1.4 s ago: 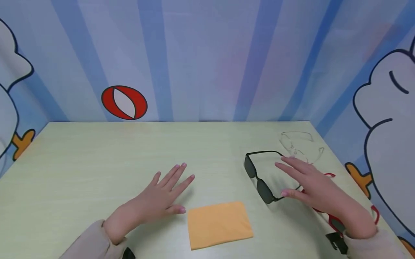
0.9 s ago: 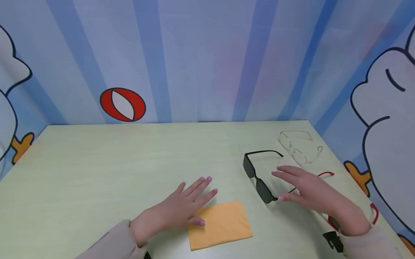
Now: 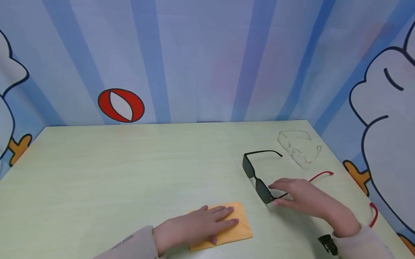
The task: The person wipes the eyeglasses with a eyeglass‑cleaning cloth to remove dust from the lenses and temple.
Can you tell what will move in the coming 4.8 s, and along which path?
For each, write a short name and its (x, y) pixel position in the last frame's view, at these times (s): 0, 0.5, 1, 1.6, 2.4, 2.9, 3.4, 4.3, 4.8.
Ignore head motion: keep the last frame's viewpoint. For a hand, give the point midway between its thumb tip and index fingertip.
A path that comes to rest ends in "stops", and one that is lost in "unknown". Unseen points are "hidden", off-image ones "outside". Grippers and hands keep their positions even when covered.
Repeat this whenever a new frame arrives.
black sunglasses: (256, 178) (256, 177) (253, 175) (247, 174) (222, 171) (212, 172) (214, 171) (209, 174) (217, 174)
orange cleaning cloth: (221, 225) (221, 226) (221, 227) (217, 226) (224, 190) (218, 194) (216, 192) (222, 205) (218, 199)
left hand: (227, 224) (227, 227) (225, 230) (220, 220) (226, 170) (226, 176) (225, 176) (240, 201) (224, 186)
right hand: (264, 191) (264, 194) (264, 195) (256, 188) (244, 185) (236, 183) (238, 186) (237, 190) (243, 190)

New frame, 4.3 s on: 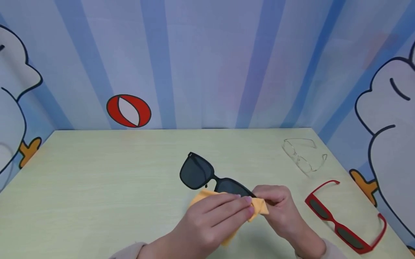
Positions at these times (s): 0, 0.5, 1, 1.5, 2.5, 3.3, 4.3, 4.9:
orange cleaning cloth: (229, 211) (225, 205) (237, 206) (243, 207) (221, 200) (240, 204) (223, 196) (244, 208)
left hand: (247, 208) (230, 191) (243, 193) (245, 206) (223, 193) (241, 195) (228, 184) (246, 205)

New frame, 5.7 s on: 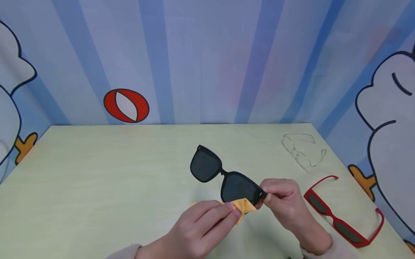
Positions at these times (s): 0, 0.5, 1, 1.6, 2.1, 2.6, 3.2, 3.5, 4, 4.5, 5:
black sunglasses: (224, 173) (224, 175) (219, 181) (217, 180) (225, 174) (227, 181) (225, 182) (225, 183) (229, 180) (228, 181) (225, 182)
orange cleaning cloth: (236, 211) (221, 198) (229, 198) (245, 209) (236, 208) (199, 181) (202, 181) (214, 186) (208, 181) (196, 176) (200, 174)
left hand: (237, 210) (222, 194) (232, 191) (246, 206) (237, 209) (201, 173) (206, 170) (219, 176) (211, 172) (198, 162) (203, 163)
right hand: (254, 191) (251, 193) (245, 198) (247, 193) (253, 192) (259, 195) (259, 198) (259, 198) (263, 197) (262, 198) (259, 199)

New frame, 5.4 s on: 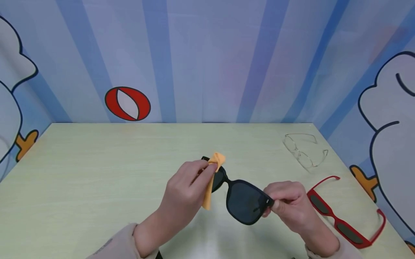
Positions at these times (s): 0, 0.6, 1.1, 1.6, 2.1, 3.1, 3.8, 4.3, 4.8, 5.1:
black sunglasses: (229, 182) (227, 182) (228, 184) (234, 181) (235, 180) (227, 192) (226, 191) (231, 187) (231, 177) (234, 179)
orange cleaning cloth: (211, 178) (219, 185) (217, 189) (214, 190) (207, 187) (202, 183) (222, 191) (210, 183) (214, 181) (216, 182)
left hand: (214, 167) (222, 175) (220, 183) (216, 189) (207, 185) (205, 176) (222, 187) (210, 184) (211, 182) (213, 180)
right hand: (261, 199) (261, 196) (262, 195) (268, 194) (270, 195) (262, 211) (260, 209) (268, 206) (264, 179) (264, 171)

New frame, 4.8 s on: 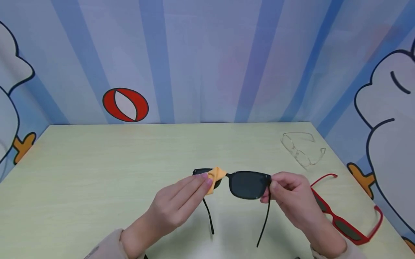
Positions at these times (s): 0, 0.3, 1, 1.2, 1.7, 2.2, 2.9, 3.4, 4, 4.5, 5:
black sunglasses: (229, 176) (232, 178) (237, 207) (241, 216) (231, 226) (234, 238) (235, 229) (237, 227) (247, 233) (237, 229) (239, 234)
orange cleaning cloth: (213, 180) (215, 182) (198, 222) (199, 227) (235, 197) (239, 212) (234, 212) (232, 202) (238, 208) (236, 203) (240, 203)
left hand: (209, 182) (211, 179) (218, 202) (218, 207) (230, 192) (229, 208) (230, 217) (227, 203) (231, 208) (232, 204) (236, 205)
right hand: (262, 178) (262, 170) (257, 177) (255, 180) (244, 185) (237, 191) (245, 187) (248, 187) (247, 185) (245, 187) (240, 185)

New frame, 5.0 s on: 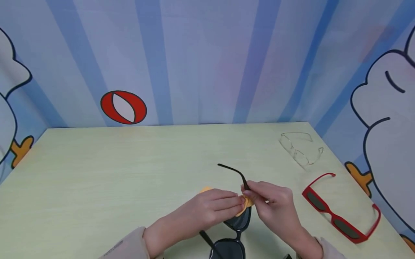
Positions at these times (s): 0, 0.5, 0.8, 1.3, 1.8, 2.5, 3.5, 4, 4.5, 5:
black sunglasses: (239, 234) (242, 238) (243, 232) (237, 223) (232, 225) (246, 219) (248, 211) (250, 206) (253, 207) (254, 205)
orange cleaning cloth: (239, 204) (242, 214) (242, 216) (236, 205) (234, 194) (219, 190) (229, 217) (236, 214) (241, 217) (239, 230)
left hand: (235, 205) (235, 211) (236, 216) (233, 208) (230, 196) (219, 190) (224, 216) (231, 214) (234, 218) (231, 233)
right hand: (239, 185) (239, 188) (244, 185) (248, 182) (244, 183) (252, 174) (259, 169) (259, 165) (259, 164) (263, 163)

